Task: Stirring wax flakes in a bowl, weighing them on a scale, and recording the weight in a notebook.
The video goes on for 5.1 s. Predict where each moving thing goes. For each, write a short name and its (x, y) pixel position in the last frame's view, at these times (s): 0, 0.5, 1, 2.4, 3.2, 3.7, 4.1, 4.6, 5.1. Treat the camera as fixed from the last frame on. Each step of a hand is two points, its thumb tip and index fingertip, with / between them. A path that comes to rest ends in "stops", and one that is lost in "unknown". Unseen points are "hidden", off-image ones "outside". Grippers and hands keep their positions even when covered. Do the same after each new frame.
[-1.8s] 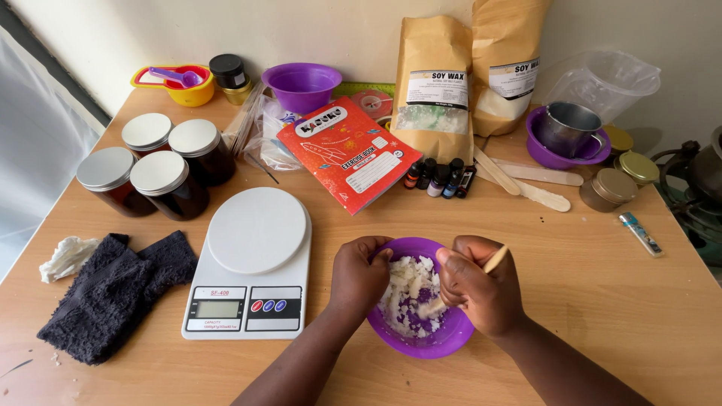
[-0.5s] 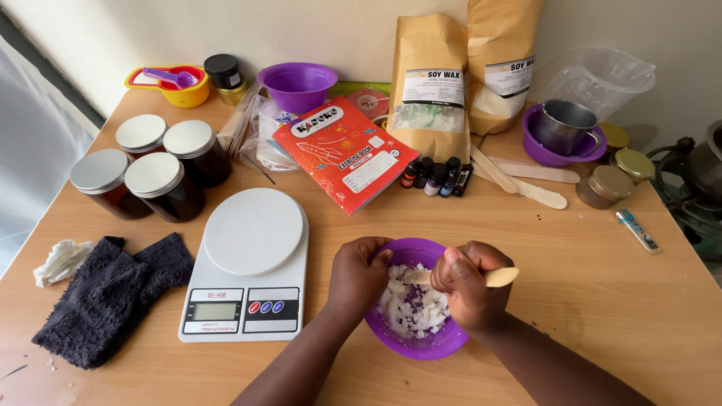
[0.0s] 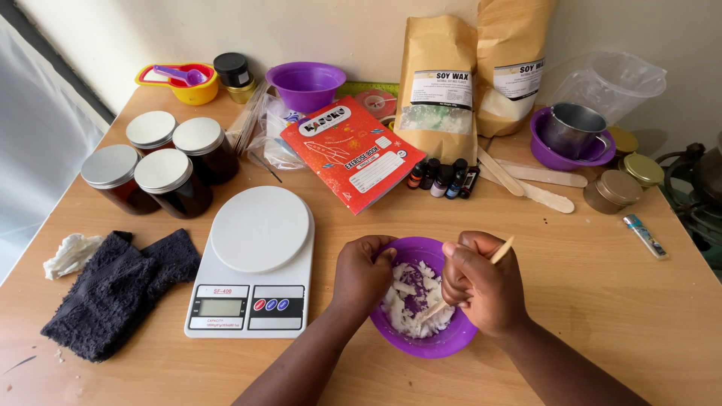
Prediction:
purple bowl of wax flakes: (423, 298) (430, 314) stops
wooden stirring stick: (465, 282) (478, 274) (487, 285) (470, 274) (488, 263) (462, 283) (446, 301) (488, 261) (463, 282)
left hand: (391, 252)/(404, 248) (406, 261)/(419, 259) (401, 258)/(415, 256) (406, 257)/(411, 252) stops
right hand: (448, 249)/(473, 279) (477, 248)/(482, 281) (481, 258)/(500, 285) (462, 247)/(483, 270) (499, 215)/(504, 253) (464, 248)/(477, 277) (420, 301)/(433, 319) (483, 228)/(499, 263) (447, 276)/(466, 296)

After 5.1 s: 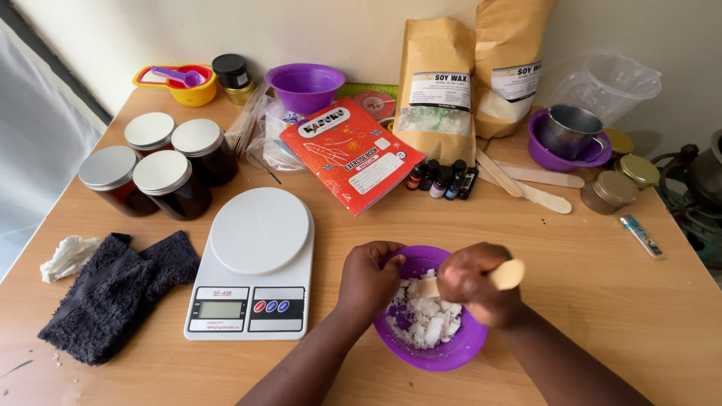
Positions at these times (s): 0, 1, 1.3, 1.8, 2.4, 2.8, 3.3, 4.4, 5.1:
wooden stirring stick: (465, 282) (468, 283) (472, 296) (484, 287) (472, 288) (492, 268) (502, 257) (488, 288) (487, 287)
right hand: (449, 276)/(468, 296) (446, 277)/(475, 293) (448, 303)/(459, 314) (464, 279)/(495, 293) (455, 273)/(475, 295) (527, 229)/(507, 264) (528, 206)/(524, 252) (470, 292)/(505, 288) (469, 292)/(503, 285)

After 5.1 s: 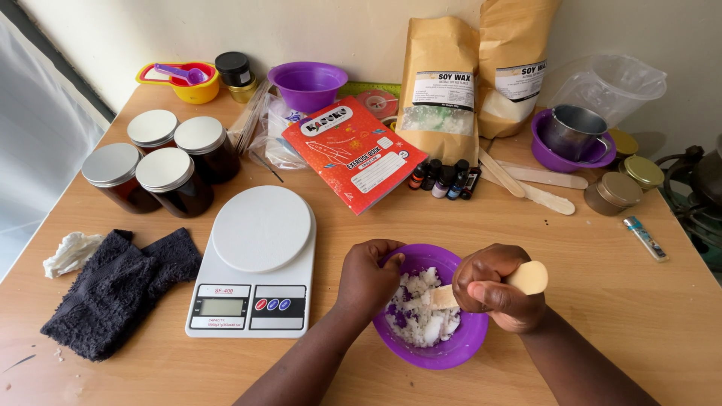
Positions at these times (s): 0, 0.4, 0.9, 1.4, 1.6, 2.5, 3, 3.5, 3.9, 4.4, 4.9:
wooden stirring stick: (487, 288) (486, 287) (473, 281) (484, 286) (474, 290) (485, 286) (473, 294) (460, 331) (503, 284) (489, 289) (473, 294)
right hand: (469, 293)/(503, 285) (467, 291)/(502, 286) (455, 270)/(483, 289) (477, 280)/(502, 292) (461, 287)/(490, 293) (478, 279)/(502, 288) (456, 294)/(489, 292) (422, 363)/(463, 345) (504, 259)/(511, 287) (483, 259)/(487, 297) (460, 262)/(470, 301)

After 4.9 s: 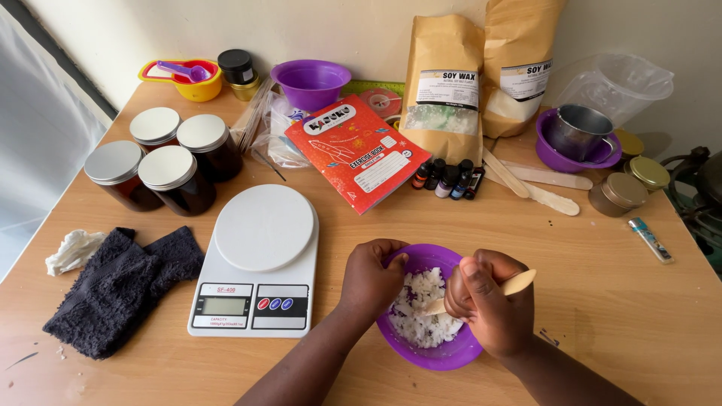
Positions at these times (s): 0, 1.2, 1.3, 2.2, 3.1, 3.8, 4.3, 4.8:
wooden stirring stick: (477, 295) (465, 305) (464, 331) (481, 299) (474, 300) (511, 288) (479, 303) (491, 290)
right hand: (464, 264)/(475, 302) (436, 307)/(457, 325) (423, 347)/(465, 349) (455, 279)/(489, 303) (451, 281)/(478, 301) (493, 272)/(516, 292) (448, 291)/(481, 309) (480, 273)/(492, 296)

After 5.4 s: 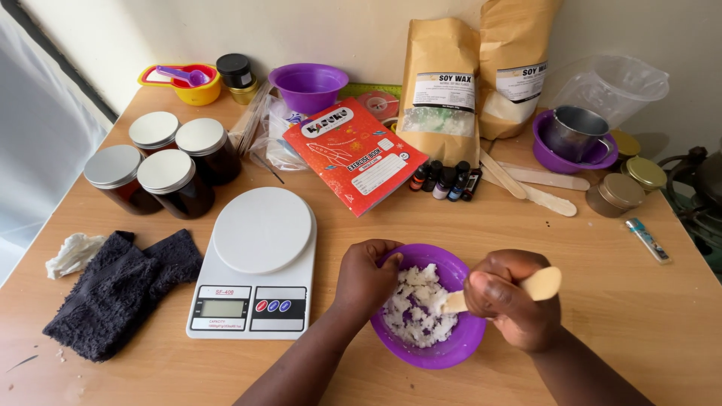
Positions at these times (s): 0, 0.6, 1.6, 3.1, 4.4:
wooden stirring stick: (500, 293) (476, 284) (486, 282) (481, 281) (489, 270)
right hand: (476, 282)/(509, 299) (447, 278)/(483, 291) (465, 276)/(497, 286) (465, 268)/(488, 285) (471, 250)/(495, 277)

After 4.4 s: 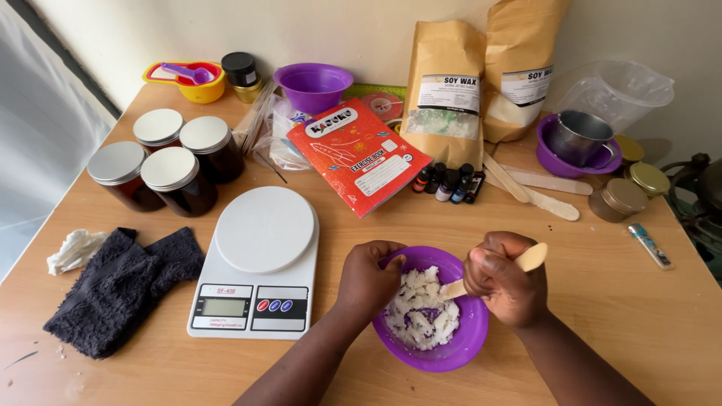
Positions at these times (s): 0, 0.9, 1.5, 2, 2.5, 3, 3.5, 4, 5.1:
wooden stirring stick: (493, 273) (483, 288) (494, 280) (487, 282) (480, 284) (494, 280) (482, 284) (490, 274) (486, 277)
right hand: (475, 253)/(499, 280) (467, 278)/(497, 288) (479, 266)/(503, 284) (473, 269)/(500, 283) (459, 272)/(489, 284) (476, 266)/(506, 285) (459, 271)/(487, 289) (470, 257)/(496, 278) (473, 259)/(481, 285)

